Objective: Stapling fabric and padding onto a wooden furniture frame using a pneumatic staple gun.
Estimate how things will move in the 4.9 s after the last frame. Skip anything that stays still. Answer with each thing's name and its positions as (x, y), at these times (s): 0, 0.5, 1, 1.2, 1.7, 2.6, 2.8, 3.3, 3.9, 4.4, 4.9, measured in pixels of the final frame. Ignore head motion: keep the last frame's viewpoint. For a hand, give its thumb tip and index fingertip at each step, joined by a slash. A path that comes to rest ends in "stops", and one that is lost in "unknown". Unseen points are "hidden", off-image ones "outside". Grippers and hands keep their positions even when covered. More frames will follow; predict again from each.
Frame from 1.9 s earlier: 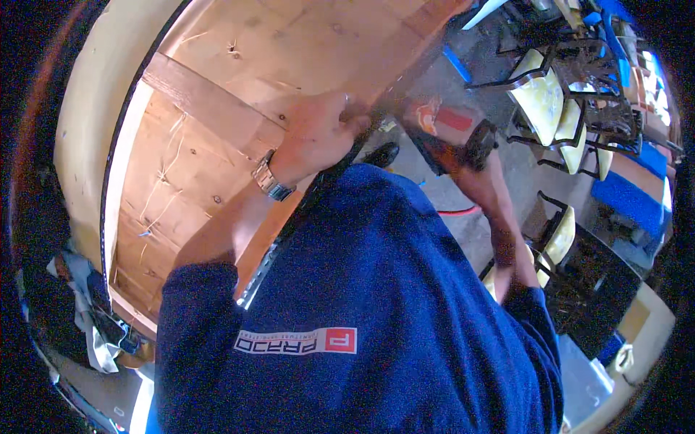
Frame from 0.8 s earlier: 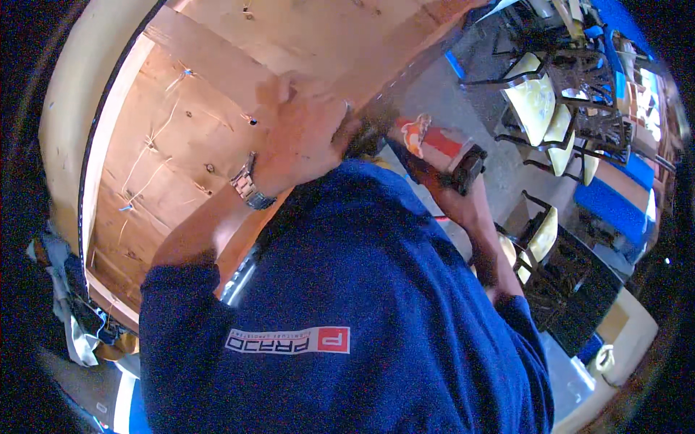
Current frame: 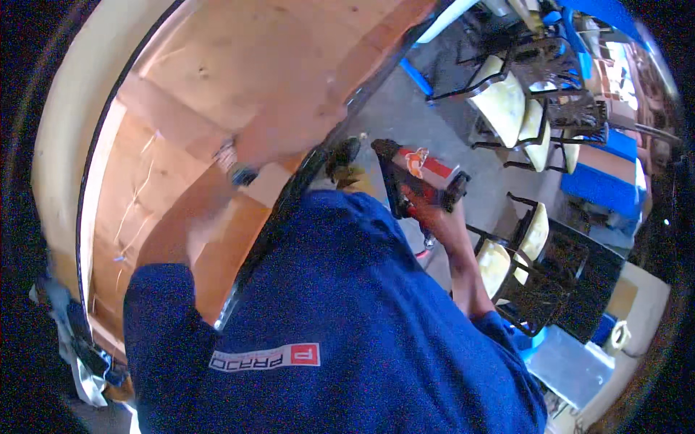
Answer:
red and silver pneumatic staple gun: (420, 177) (450, 103) (456, 59) (451, 59) (442, 85) (427, 111) (420, 123) (463, 118) (460, 82) (476, 41) (472, 33)
left hand: (336, 113)/(331, 98) (394, 69)/(387, 58) (374, 78)/(366, 73) (378, 71)/(368, 68) (370, 86)/(367, 76) (309, 83)/(303, 82) (315, 69)/(309, 65) (399, 50)/(388, 41) (417, 33)/(411, 20) (410, 34)/(403, 31) (414, 29)/(407, 26)
right hand: (408, 193)/(408, 169) (441, 116)/(439, 99) (450, 75)/(443, 54) (441, 72)/(431, 50) (431, 100)/(424, 77) (420, 137)/(414, 109) (417, 144)/(410, 117) (456, 127)/(452, 111) (455, 87)/(450, 78) (472, 47)/(467, 36) (467, 40)/(461, 23)

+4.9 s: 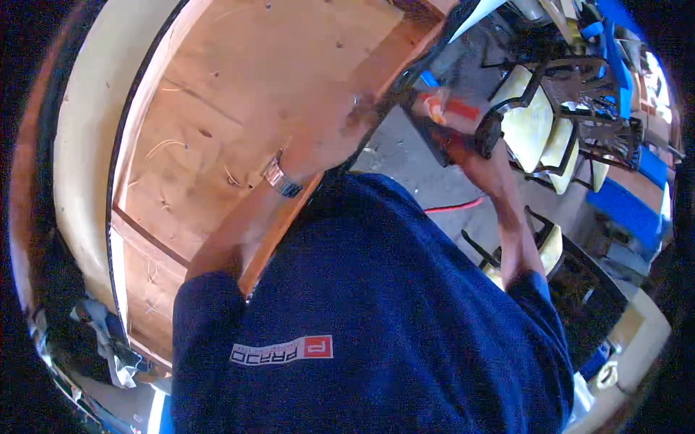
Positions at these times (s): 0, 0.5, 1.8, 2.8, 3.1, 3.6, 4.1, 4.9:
red and silver pneumatic staple gun: (451, 119) (440, 141) (474, 141) (511, 47) (501, 51) (493, 66) (480, 81) (505, 95)
wooden frame with black upholstery: (179, 228) (179, 228) (179, 228) (179, 228) (179, 228) (179, 228) (179, 228) (209, 178)
left hand: (369, 118)/(362, 110) (346, 152)/(348, 136) (247, 28)/(251, 19) (407, 53)/(395, 54) (409, 52)/(399, 51) (392, 67)/(387, 58) (370, 79)/(363, 67) (332, 174)/(325, 147)
right hand: (440, 133)/(438, 101) (425, 155)/(423, 128) (459, 155)/(458, 135) (480, 59)/(479, 35) (478, 66)/(472, 42) (471, 86)/(464, 63) (460, 104)/(450, 71) (495, 97)/(494, 81)

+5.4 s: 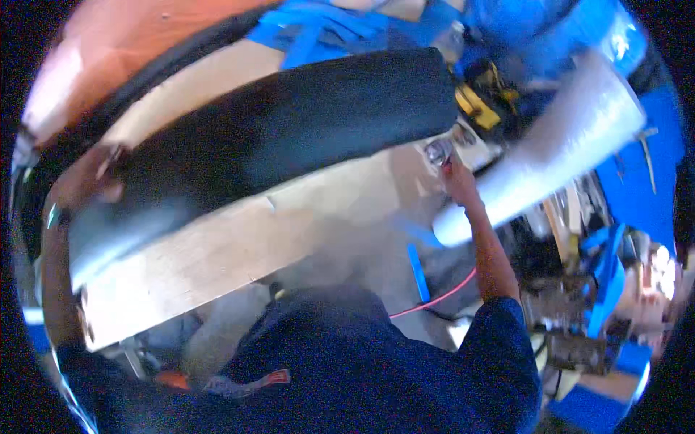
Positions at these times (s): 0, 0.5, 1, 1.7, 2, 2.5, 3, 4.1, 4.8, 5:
red and silver pneumatic staple gun: (443, 155) (406, 136) (415, 139) stops
wooden frame with black upholstery: (233, 152) (193, 139) (186, 141) (194, 136) (196, 124) (191, 131) (204, 121) (218, 122) (190, 143) (184, 144)
left hand: (178, 198)/(182, 187) (144, 79)/(140, 91) (297, 7)/outside (338, 18)/(343, 1) (351, 25)/(357, 5) (357, 18)/(359, 6) (375, 8)/(388, 5) (163, 33)/(154, 39) (163, 68)/(149, 71) (199, 35)/(185, 38)
right hand: (444, 179)/(446, 168) (396, 121)/(397, 110) (346, 51)/(332, 52) outside (382, 15)/(364, 6) (353, 27)/(360, 18) (376, 27)/(374, 27) outside outside outside

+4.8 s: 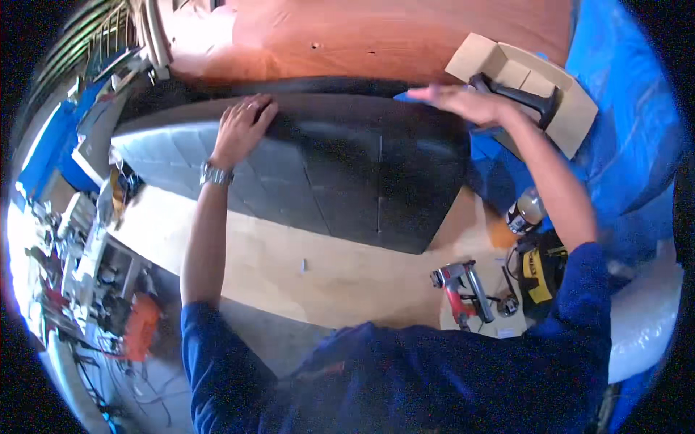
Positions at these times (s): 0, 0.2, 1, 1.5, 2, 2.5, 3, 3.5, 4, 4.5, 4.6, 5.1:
wooden frame with black upholstery: (288, 171) (282, 170) (278, 186) (239, 233) (257, 274) (259, 279) (249, 269) stops
thin tan string: hidden hidden hidden hidden hidden (347, 329) (346, 319) (343, 314) (359, 311) (349, 297) (346, 299) (345, 317)
left hand: (272, 113)/(266, 105) (307, 102)/(301, 95) (321, 116)/(313, 106) (141, 228)/(142, 223) (191, 310)/(202, 303) (334, 346)/(336, 331) (343, 323)/(341, 318) (338, 317)/(334, 318) (355, 317)/(356, 314) (351, 304)/(349, 306) (351, 309)/(346, 308) (346, 325)/(342, 326)
right hand: (439, 83)/(429, 59) (460, 97)/(438, 104) (473, 143)/(446, 134) (468, 278)/(445, 290) (418, 331)/(422, 316) (409, 333)/(426, 306) (403, 321)/(414, 294) (353, 314)/(349, 308) (366, 304)/(369, 301) (383, 284)/(382, 281) (374, 283)/(372, 281) (377, 278)/(373, 278)

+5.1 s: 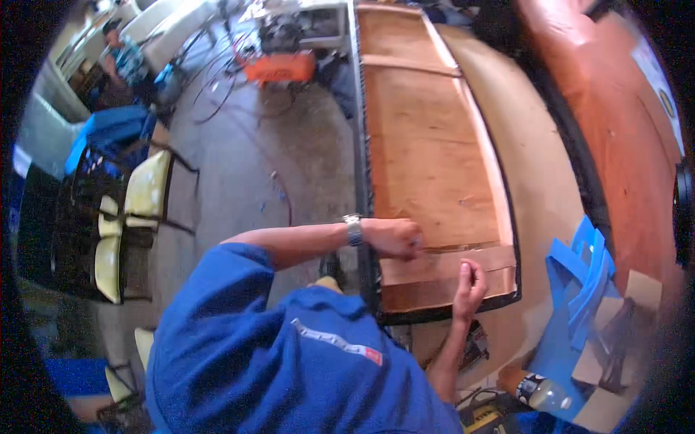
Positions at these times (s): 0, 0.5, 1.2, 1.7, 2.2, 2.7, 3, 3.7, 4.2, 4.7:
red and silver pneumatic staple gun: (476, 343) (476, 343) (474, 338) (525, 346) (467, 277) (483, 282) (465, 280) (482, 294) (480, 286) (486, 359)
thin tan string: (419, 250) (421, 243) (426, 265) (431, 270) (434, 273) (441, 271) (427, 254) (429, 263) (432, 258) (424, 265)
left hand: (411, 253)/(407, 249) (427, 221)/(424, 232) (434, 293)/(432, 293) (435, 315)/(439, 313) (438, 319)/(440, 315) (433, 293)/(438, 287) (427, 237)/(423, 234) (431, 258)/(432, 254) (431, 246)/(434, 244) (461, 235)/(484, 231)
right hand: (464, 268)/(462, 264) (456, 275)/(464, 267) (469, 340)/(484, 345) (513, 351)/(517, 345) (471, 307)/(473, 294) (478, 304)/(482, 295) (462, 305)/(468, 293) (470, 311)/(476, 306) (468, 302)/(472, 300) (480, 362)/(481, 364)

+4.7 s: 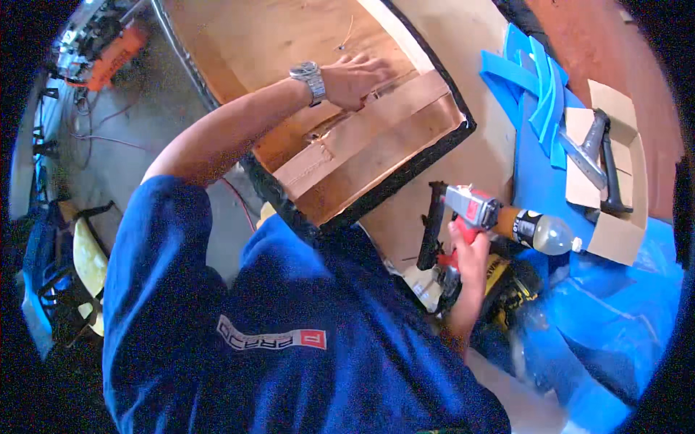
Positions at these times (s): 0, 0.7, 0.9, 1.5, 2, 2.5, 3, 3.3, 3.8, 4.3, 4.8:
red and silver pneumatic staple gun: (460, 215) (483, 188) (483, 185) (472, 185) stops
thin tan string: (376, 95) (376, 95) (374, 90) (369, 74) (392, 76) (369, 74) (389, 71) (424, 69) (385, 87) (383, 74) (390, 73)
left hand: (361, 87)/(387, 70) (348, 81)/(362, 72) (361, 91)/(370, 83) (365, 69)/(372, 62) (387, 85)/(386, 83) (357, 48)/(365, 60) (394, 88)/(388, 96) (412, 36)/(420, 57) (366, 94)/(370, 90) (374, 69)/(372, 69) (381, 64)/(383, 65)
right hand: (454, 225)/(457, 225) (477, 176)/(478, 176) (478, 166)/(481, 162) (419, 93)/(419, 80) (408, 67)/(410, 72) (393, 76)/(387, 75) (411, 74)/(407, 74) (457, 98)/(458, 93) (453, 115)/(460, 104) (404, 69)/(404, 70) (385, 79)/(387, 76)

